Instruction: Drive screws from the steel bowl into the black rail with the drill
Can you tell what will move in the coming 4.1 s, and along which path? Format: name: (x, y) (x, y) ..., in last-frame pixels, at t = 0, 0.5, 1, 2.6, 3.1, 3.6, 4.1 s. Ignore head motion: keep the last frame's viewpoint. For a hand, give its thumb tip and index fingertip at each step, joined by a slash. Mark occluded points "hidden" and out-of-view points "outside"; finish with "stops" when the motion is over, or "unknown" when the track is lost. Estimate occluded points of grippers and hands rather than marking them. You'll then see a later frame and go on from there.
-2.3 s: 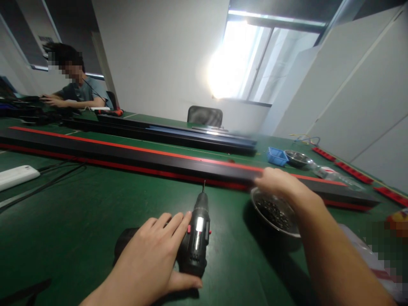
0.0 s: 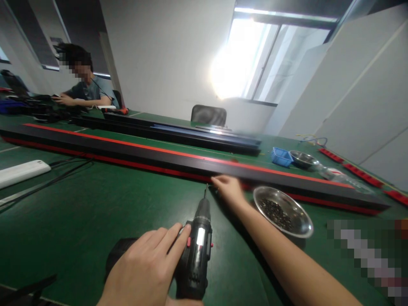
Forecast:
black cordless drill: (196, 252) (196, 251) (197, 250) (197, 251) (197, 251) (196, 246) (198, 232)
left hand: (196, 302)/(188, 230) (196, 303)/(189, 231) (194, 302)/(189, 230) (192, 301)/(190, 231) (193, 300)/(190, 231) (197, 301)/(190, 227) (197, 274)/(193, 214)
right hand: (211, 179)/(211, 180) (208, 182)/(206, 183) (208, 182)/(206, 184) (208, 182)/(207, 184) (208, 181)/(206, 185) (233, 175)/(233, 176) unknown

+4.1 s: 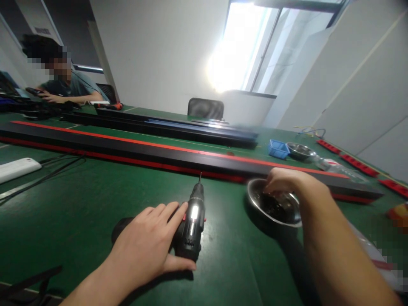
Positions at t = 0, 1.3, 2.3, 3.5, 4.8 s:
black cordless drill: (191, 224) (188, 251) stops
left hand: (190, 265)/(186, 207) (183, 297)/(180, 231) (187, 300)/(178, 234) stops

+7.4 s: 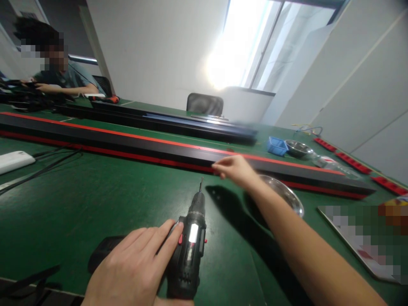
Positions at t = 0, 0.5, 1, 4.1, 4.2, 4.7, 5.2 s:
black cordless drill: (189, 247) (189, 248) (189, 248) (190, 234) stops
left hand: (184, 297)/(178, 228) (187, 298)/(179, 229) (188, 299)/(181, 229) (179, 273)/(184, 217) (178, 271)/(183, 217) (183, 272)/(184, 217) (184, 271)/(185, 216)
right hand: (214, 167)/(213, 172) (204, 177)/(203, 177) (209, 181)/(203, 177) unknown

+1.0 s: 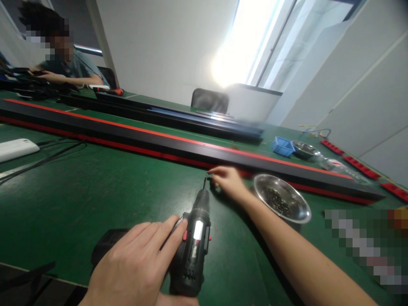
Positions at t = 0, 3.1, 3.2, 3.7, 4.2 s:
black cordless drill: (193, 245) (193, 231) stops
left hand: (190, 296)/(184, 225) (180, 269)/(187, 213) (180, 267)/(187, 213) (184, 269)/(187, 214) (186, 267)/(188, 212)

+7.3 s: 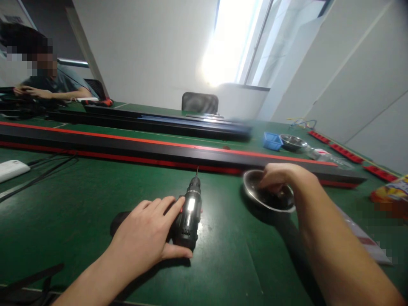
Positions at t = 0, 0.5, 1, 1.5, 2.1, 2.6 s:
black cordless drill: (188, 216) (187, 224) (187, 230) (187, 231) (187, 237) (188, 237)
left hand: (187, 251)/(185, 201) (185, 260)/(181, 210) (185, 269)/(179, 216) (185, 269)/(179, 217) (185, 278)/(181, 221) (186, 279)/(181, 220)
right hand: (260, 189)/(266, 189) (265, 190)/(267, 190) (245, 169)/(245, 170) (204, 169)/(202, 173) (202, 170)/(200, 175) (202, 171)/(199, 176)

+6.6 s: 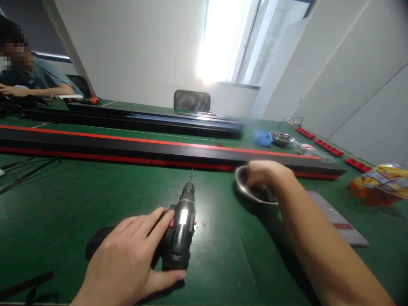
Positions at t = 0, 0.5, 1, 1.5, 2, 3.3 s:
left hand: (175, 263)/(172, 214) (176, 264)/(173, 215) (176, 263)/(173, 215) (179, 266)/(173, 216) (177, 276)/(172, 222) (182, 280)/(174, 221)

